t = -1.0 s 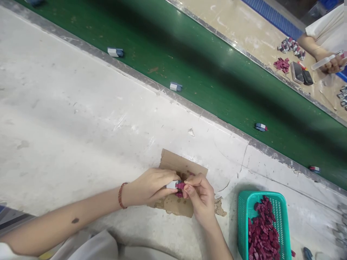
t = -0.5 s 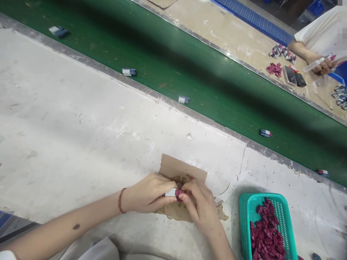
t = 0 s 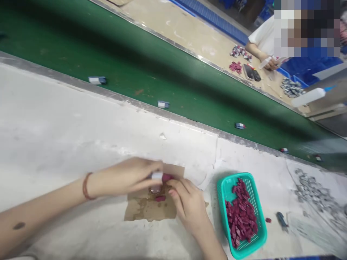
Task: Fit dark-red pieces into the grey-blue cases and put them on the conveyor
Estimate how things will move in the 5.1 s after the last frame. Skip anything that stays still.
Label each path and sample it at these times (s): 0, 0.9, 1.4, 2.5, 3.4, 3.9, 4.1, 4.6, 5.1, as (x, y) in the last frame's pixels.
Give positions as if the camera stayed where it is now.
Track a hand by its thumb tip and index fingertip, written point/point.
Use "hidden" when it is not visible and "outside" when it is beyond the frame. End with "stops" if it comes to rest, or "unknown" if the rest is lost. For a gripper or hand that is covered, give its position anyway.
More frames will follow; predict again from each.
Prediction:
grey-blue case: (157, 176) (240, 132) stops
grey-blue case: (163, 105) (183, 111) (159, 140) (136, 164) (142, 179) (150, 180) (170, 173) (182, 138) (191, 112)
grey-blue case: (97, 80) (97, 80) (97, 80) (97, 80) (97, 80) (97, 80) (97, 80) (97, 80) (162, 107)
dark-red piece: (166, 177) (227, 122) (227, 122) (227, 122) (227, 122) (227, 122) (227, 122) (227, 122) hidden
dark-red piece: hidden (235, 184) (152, 186) (150, 182) (149, 179) (156, 180) (175, 174) (187, 140) (197, 111)
left hand: (164, 179)/(157, 179) (183, 113)/(188, 109) (162, 137)/(162, 140) (145, 169)/(153, 160) (148, 184)/(161, 180) (155, 182)/(160, 190) (170, 175)/(175, 177) (191, 115)/(194, 107) (213, 130)/(217, 127)
right hand: (173, 189)/(166, 189) (234, 187)/(232, 184) (158, 187)/(152, 194) (162, 184)/(160, 190) (159, 184)/(159, 186) (162, 182)/(161, 188) (175, 179)/(172, 176) (241, 198)/(238, 195) (238, 194)/(236, 188)

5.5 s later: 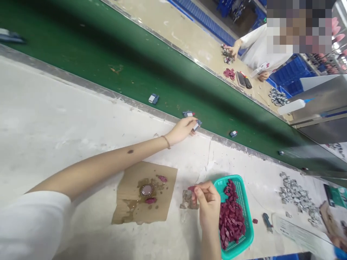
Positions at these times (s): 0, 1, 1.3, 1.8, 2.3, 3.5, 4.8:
grey-blue case: (197, 126) (134, 157) (135, 162) (136, 176) (140, 177) (200, 122) (200, 122)
grey-blue case: (154, 98) (154, 98) (154, 98) (154, 98) (154, 98) (216, 131) (135, 167)
dark-red piece: (191, 188) (139, 179) (139, 179) (143, 174) (145, 174) (204, 121) (204, 121)
dark-red piece: hidden hidden hidden hidden hidden (230, 197) (141, 186)
left hand: (196, 123)/(200, 124) (142, 165)/(143, 156) (143, 166)/(148, 163) (144, 176)/(147, 184) (146, 179)/(145, 189) (212, 128)/(215, 131) (138, 170)/(145, 166)
right hand: (194, 187)/(194, 192) (149, 188)/(143, 198) (150, 186)/(144, 198) (159, 179)/(157, 181) (152, 179)/(151, 185) (230, 195)/(227, 194) (145, 188)/(141, 198)

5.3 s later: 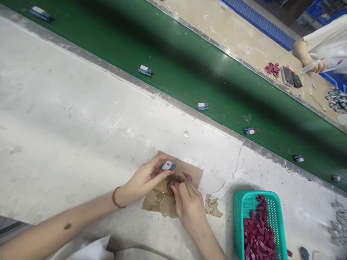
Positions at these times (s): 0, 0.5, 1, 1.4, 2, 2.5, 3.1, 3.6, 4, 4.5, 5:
grey-blue case: (169, 166) (173, 181) (174, 182) (187, 187) (239, 120) (245, 122) stops
grey-blue case: (203, 106) (203, 106) (203, 106) (203, 106) (203, 106) (196, 121) (184, 146) (170, 163) (170, 167) (170, 180) (171, 189)
dark-red piece: (173, 185) (185, 183) (179, 182) (193, 187) (245, 122) (250, 121) stops
left hand: (169, 169)/(174, 161) (173, 182)/(176, 183) (174, 184)/(177, 185) (183, 189)/(185, 188) (222, 112)/(222, 113) (251, 140)/(255, 139) (189, 153)/(187, 148) (173, 168)/(174, 159) (174, 171)/(175, 168) (175, 179)/(174, 178) (177, 186)/(172, 187)
right hand: (176, 186)/(172, 198) (193, 180)/(190, 185) (181, 181)/(180, 185) (189, 184)/(188, 190) (258, 223)/(252, 217) (263, 226)/(256, 219) (180, 192)/(172, 194) (175, 185)/(170, 193) (175, 186)/(169, 193) (189, 188)/(188, 191) (179, 194)/(176, 198)

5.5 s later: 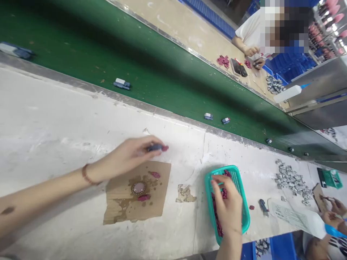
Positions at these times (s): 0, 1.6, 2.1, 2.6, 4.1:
grey-blue case: (155, 147) (269, 132) stops
grey-blue case: (209, 116) (131, 158) (128, 164) (125, 170) (106, 174)
left hand: (163, 151)/(165, 151) (143, 155)/(141, 155) unknown
right hand: (214, 181)/(210, 178) (142, 188)/(138, 196) (133, 193)/(135, 199) (137, 193)/(136, 196) (139, 180)/(138, 182)

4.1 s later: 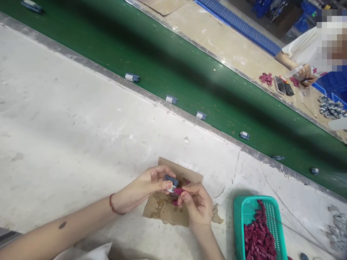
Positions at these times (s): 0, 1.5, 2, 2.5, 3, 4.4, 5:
grey-blue case: (171, 183) (297, 178) (324, 170) (324, 170) (324, 170) (324, 170) hidden
grey-blue case: (245, 135) (245, 135) (285, 155) (230, 131) hidden hidden hidden
grey-blue case: (201, 116) (201, 116) (201, 116) (231, 129) (194, 108) hidden hidden
grey-blue case: (171, 100) (171, 100) (171, 100) (171, 100) (191, 106) (180, 153) hidden
grey-blue case: (132, 77) (132, 77) (132, 77) (132, 77) (187, 101) (168, 129) hidden
dark-red piece: (178, 191) (286, 178) hidden hidden hidden hidden hidden
left hand: (177, 185)/(172, 178) (177, 175)/(178, 172) (166, 174)/(172, 176) (160, 170)/(170, 173) (161, 167)/(170, 173) (173, 158)/(175, 135) (192, 155)/(198, 141)
right hand: (183, 192)/(180, 192) (285, 176)/(281, 179) (272, 151)/(274, 146) (217, 135)/(226, 121) (185, 112)/(188, 102) (210, 124)/(204, 119) outside

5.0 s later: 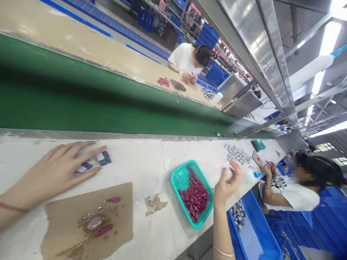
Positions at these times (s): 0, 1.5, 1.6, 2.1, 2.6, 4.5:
white glue bottle with blue nozzle: (241, 176) (133, 217) (131, 217) (132, 213) (210, 183) (213, 162)
left hand: (96, 163)/(103, 147) (6, 171)/(21, 157) (6, 171)/(22, 157) (9, 170)/(21, 156) (66, 125)/(75, 116) unknown
right hand: (225, 170)/(231, 166) (151, 217)/(141, 199) (151, 217)/(141, 198) (152, 212)/(139, 198) (209, 180)/(220, 173) (178, 175)/(174, 178)

